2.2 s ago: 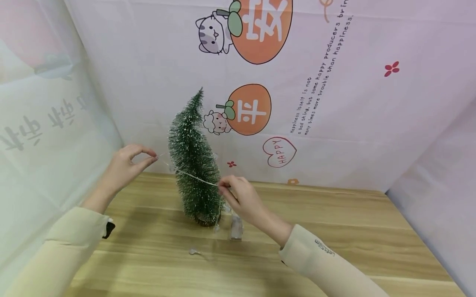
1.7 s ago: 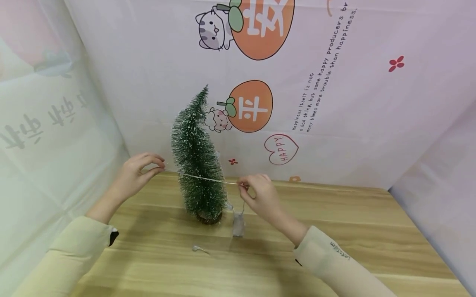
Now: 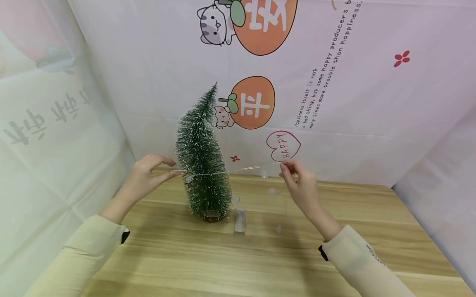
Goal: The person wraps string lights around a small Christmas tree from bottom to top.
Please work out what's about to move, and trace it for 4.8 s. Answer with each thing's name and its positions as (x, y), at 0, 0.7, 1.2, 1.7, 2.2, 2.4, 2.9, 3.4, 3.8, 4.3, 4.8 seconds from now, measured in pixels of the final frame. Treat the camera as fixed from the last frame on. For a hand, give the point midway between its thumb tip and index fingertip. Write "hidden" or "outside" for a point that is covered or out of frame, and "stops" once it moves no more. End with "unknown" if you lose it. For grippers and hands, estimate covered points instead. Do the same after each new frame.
clear string lights with small bulbs: (232, 172) (240, 170) (261, 176) (264, 172) (266, 163) (266, 161) (279, 158) (290, 147) (294, 137) (300, 130) (301, 114)
left hand: (181, 171) (221, 168) (262, 168) (269, 165) (261, 163) (254, 158) (262, 157) (269, 142) (273, 130) (277, 120) (278, 106)
right hand: (286, 166) (281, 165) (279, 164) (280, 160) (281, 164) (286, 162) (312, 155) (336, 145) (345, 139) (359, 132) (361, 125)

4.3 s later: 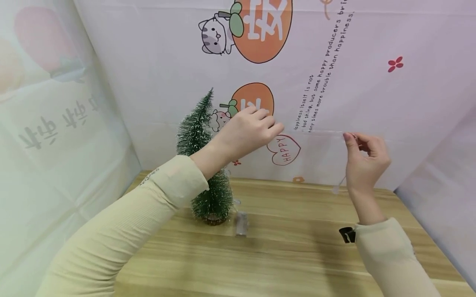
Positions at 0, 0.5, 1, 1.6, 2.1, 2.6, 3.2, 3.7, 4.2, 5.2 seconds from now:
clear string lights with small bulbs: (297, 132) (298, 117) (294, 109) (293, 109) (289, 115) (284, 117) (278, 111) (271, 105) (267, 97) (292, 108)
left hand: (276, 122) (276, 110) (271, 105) (270, 98) (267, 107) (261, 110) (254, 116) (246, 121) (242, 110) (285, 118)
right hand: (354, 133) (356, 127) (352, 124) (347, 121) (349, 121) (347, 120) (350, 87) (344, 57) (347, 55) (346, 65)

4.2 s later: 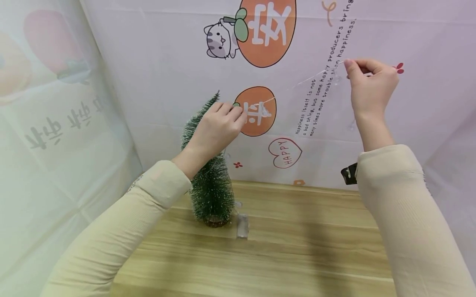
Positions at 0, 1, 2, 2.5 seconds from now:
clear string lights with small bulbs: (271, 100) (295, 111) (292, 81) (276, 81)
left hand: (247, 113) (288, 121) (282, 92) (266, 72)
right hand: (350, 60) (349, 70) (336, 77) (319, 86)

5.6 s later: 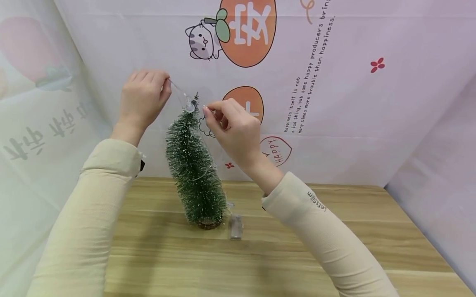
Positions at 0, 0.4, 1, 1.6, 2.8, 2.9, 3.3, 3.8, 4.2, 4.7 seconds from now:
clear string lights with small bulbs: (190, 107) (182, 119) (180, 133) (184, 155) (201, 160) (202, 161) (202, 164) (206, 163) (208, 160) (207, 157)
left hand: (170, 79) (161, 91) (152, 109) (157, 132) (172, 145) (172, 145) (171, 145) (184, 144) (186, 135) (172, 132)
right hand: (212, 110) (203, 127) (207, 143) (211, 165) (255, 169) (259, 168) (263, 158) (265, 154) (265, 148) (257, 125)

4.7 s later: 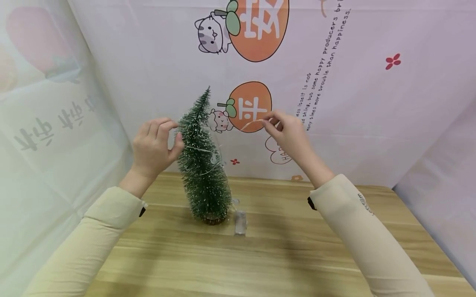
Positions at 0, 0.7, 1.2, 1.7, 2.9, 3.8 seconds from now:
clear string lights with small bulbs: (215, 154) (214, 151) (215, 150) (216, 148) (211, 144) (214, 144)
left hand: (180, 127) (184, 127) (188, 126) (192, 128) (194, 131) (197, 135)
right hand: (267, 122) (265, 98) (258, 85) (247, 71) (217, 106) (231, 86)

